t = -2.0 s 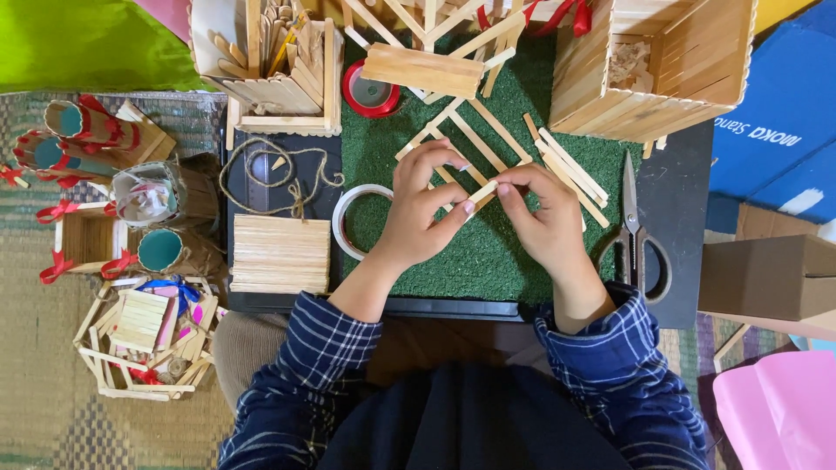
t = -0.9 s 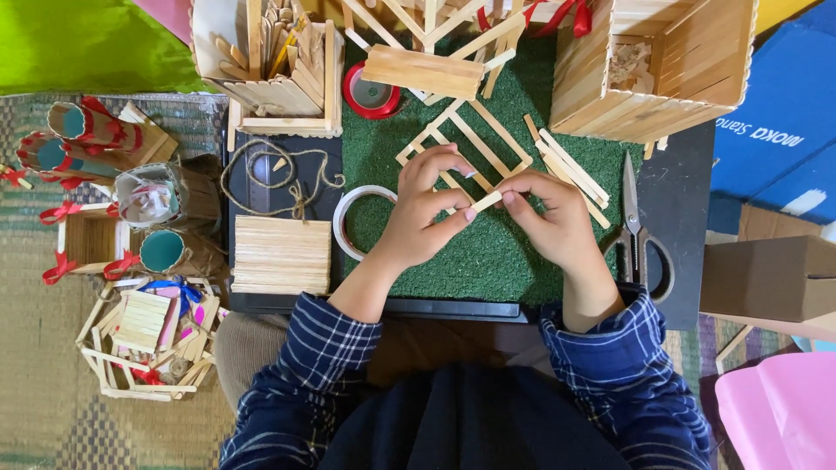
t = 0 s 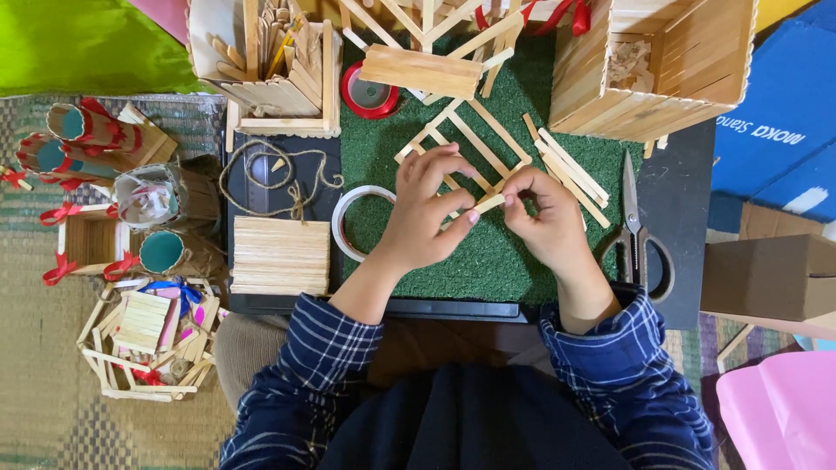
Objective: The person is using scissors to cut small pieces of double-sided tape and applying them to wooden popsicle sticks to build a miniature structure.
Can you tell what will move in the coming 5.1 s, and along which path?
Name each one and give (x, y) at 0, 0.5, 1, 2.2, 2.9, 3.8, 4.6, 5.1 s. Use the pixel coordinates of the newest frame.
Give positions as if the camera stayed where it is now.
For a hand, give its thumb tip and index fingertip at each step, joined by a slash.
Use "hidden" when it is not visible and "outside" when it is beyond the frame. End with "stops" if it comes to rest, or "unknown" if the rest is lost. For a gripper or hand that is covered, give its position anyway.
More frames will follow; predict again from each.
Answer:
wooden popsicle stick: (477, 210) (474, 208) (459, 204) (434, 172) (436, 175) (442, 183) (431, 187) (419, 185)
left hand: (479, 210)/(469, 216) (476, 201)/(469, 206) (470, 203)/(480, 217) (436, 169)/(463, 162) (448, 169)/(448, 179) (453, 174)/(448, 186) (438, 171)/(441, 183) (425, 168)/(428, 191)
right hand: (507, 196)/(503, 197) (518, 188)/(514, 192) (741, 55)/(739, 55) (465, 217)/(455, 206) (459, 220)/(459, 211) (461, 223)/(459, 216) (463, 214)/(459, 204) (448, 230)/(441, 227)

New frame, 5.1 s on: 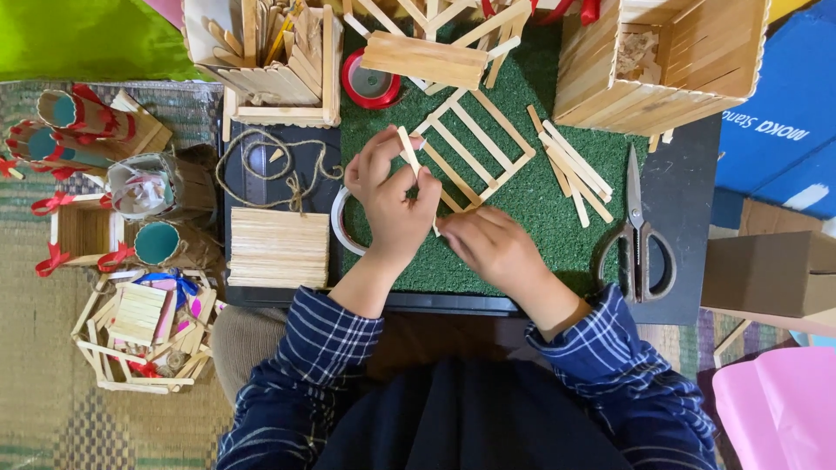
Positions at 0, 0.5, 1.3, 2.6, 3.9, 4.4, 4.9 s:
wooden popsicle stick: (419, 180) (426, 178) (417, 179) (431, 183) (410, 166) (439, 175) (436, 171)
left hand: (426, 163)/(429, 186) (430, 170)/(429, 190) (420, 164)/(418, 187) (432, 172)/(428, 192) (412, 153)/(414, 179) (440, 170)/(435, 185) (445, 167)/(441, 179)
right hand: (449, 226)/(442, 223) (439, 226)/(439, 227) (440, 224)/(436, 219) (447, 230)/(445, 230) (461, 247)/(461, 251) (448, 239)/(454, 241) (438, 231)/(459, 223)

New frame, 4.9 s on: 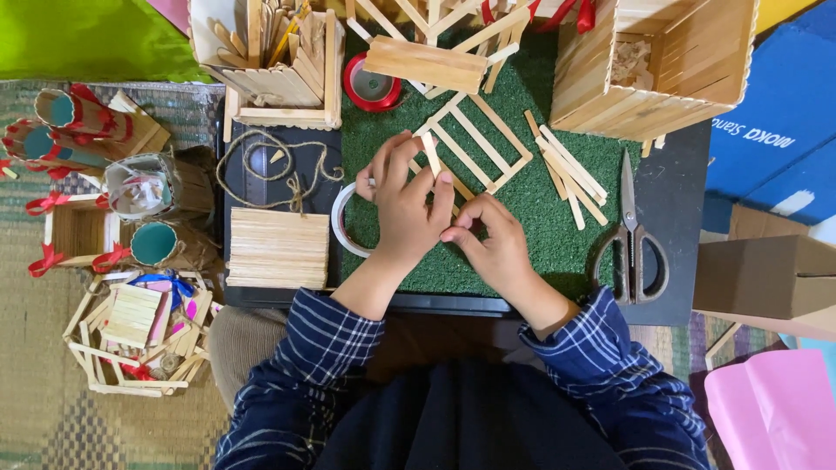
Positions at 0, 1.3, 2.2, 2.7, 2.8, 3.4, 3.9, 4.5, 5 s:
left hand: (445, 168)/(441, 181) (455, 170)/(464, 177) stops
right hand: (438, 231)/(459, 224) (500, 190)/(481, 196) (510, 190)/(504, 220) (746, 38)/(746, 33) (744, 54)/outside (729, 36)/(741, 14) (709, 43)/outside (678, 77)/(712, 28) (691, 105)/(713, 52)

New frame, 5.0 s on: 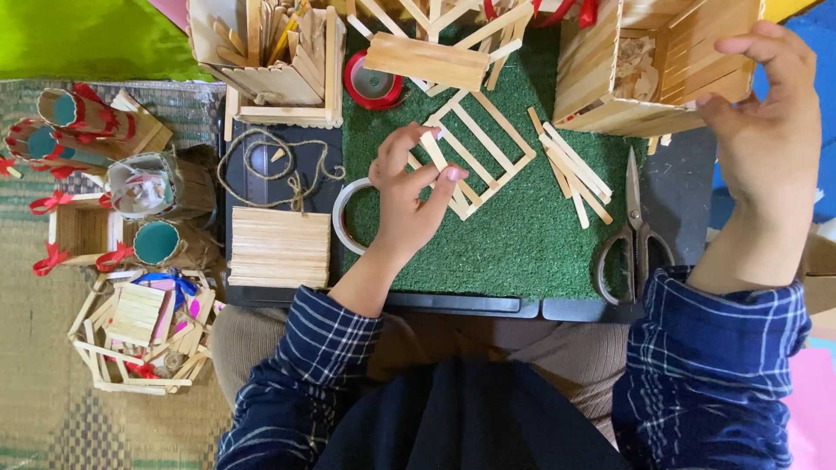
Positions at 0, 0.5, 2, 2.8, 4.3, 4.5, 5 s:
wooden popsicle stick: (444, 172) (442, 172) (472, 203) (539, 198) stops
left hand: (460, 172)/(466, 176) (460, 172)/(466, 178) (482, 208)/(499, 206) (488, 203)/(499, 186) (483, 207)/(495, 191) stops
right hand: (701, 104)/(724, 49) (751, 57)/(741, 81) (493, 222)/(481, 212) (542, 217)/(544, 205) stops

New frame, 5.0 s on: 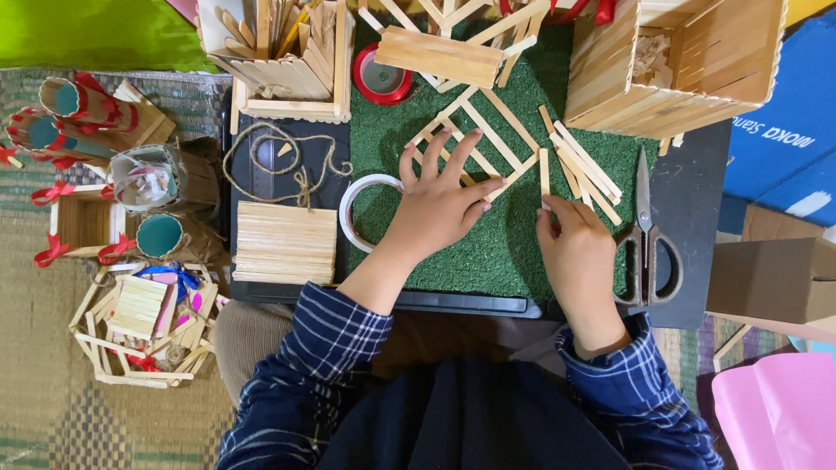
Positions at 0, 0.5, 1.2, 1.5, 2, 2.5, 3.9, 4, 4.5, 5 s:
wooden popsicle stick: (589, 187) (589, 187) hidden hidden hidden hidden (462, 173) (454, 170) (472, 221) (475, 209)
small white piece of double-sided tape: hidden hidden hidden hidden hidden hidden (494, 121) (484, 112) (517, 157) (519, 167)
left hand: (486, 202)/(498, 188) (486, 202)/(498, 186) (486, 202)/(500, 187) (488, 202)/(499, 187) (487, 200)/(502, 181) (499, 218)/(498, 174) (462, 173)/(498, 137) (454, 164)/(494, 144) (462, 198)/(499, 213) (467, 183)/(503, 196)
right hand: (545, 211)/(546, 199) (537, 213)/(541, 199) (588, 178)/(574, 161) (550, 164)/(542, 150) (554, 163)/(541, 154) (555, 167)/(541, 157) (482, 182)/(475, 169) (468, 187)/(469, 176) (541, 157)/(526, 149) (526, 164)/(526, 165)

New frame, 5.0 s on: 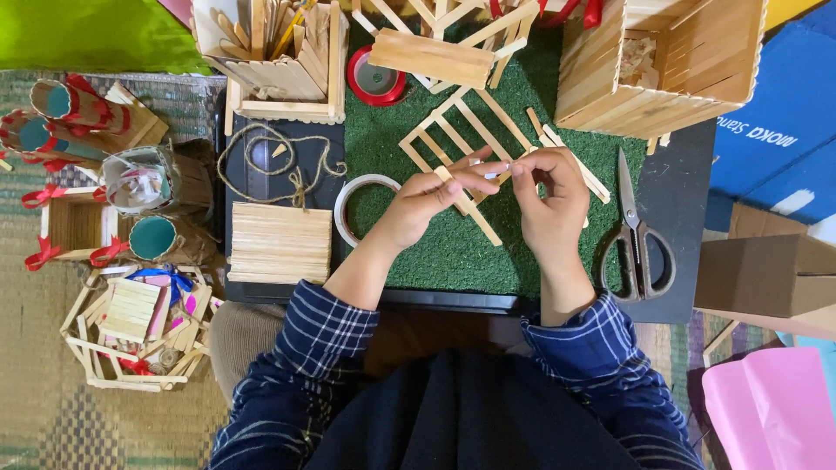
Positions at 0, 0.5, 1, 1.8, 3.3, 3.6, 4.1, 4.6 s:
wooden popsicle stick: (469, 206) (444, 216) (442, 232) (495, 180) (464, 209) stops
small white piece of double-sided tape: (511, 166) (535, 139) (559, 135) (595, 130) (520, 177) (518, 175) (517, 174) hidden
left hand: (460, 182)/(495, 193) (460, 182)/(482, 200) (473, 213)/(454, 239) (458, 179)/(467, 151) (490, 205)/(500, 193) stops
right hand: (517, 163)/(518, 164) (524, 165)/(532, 136) (475, 192)/(492, 158) (564, 153)/(597, 129) (520, 178)/(522, 178) (516, 176)/(522, 178) (517, 175)/(524, 173) (517, 179)/(520, 159)

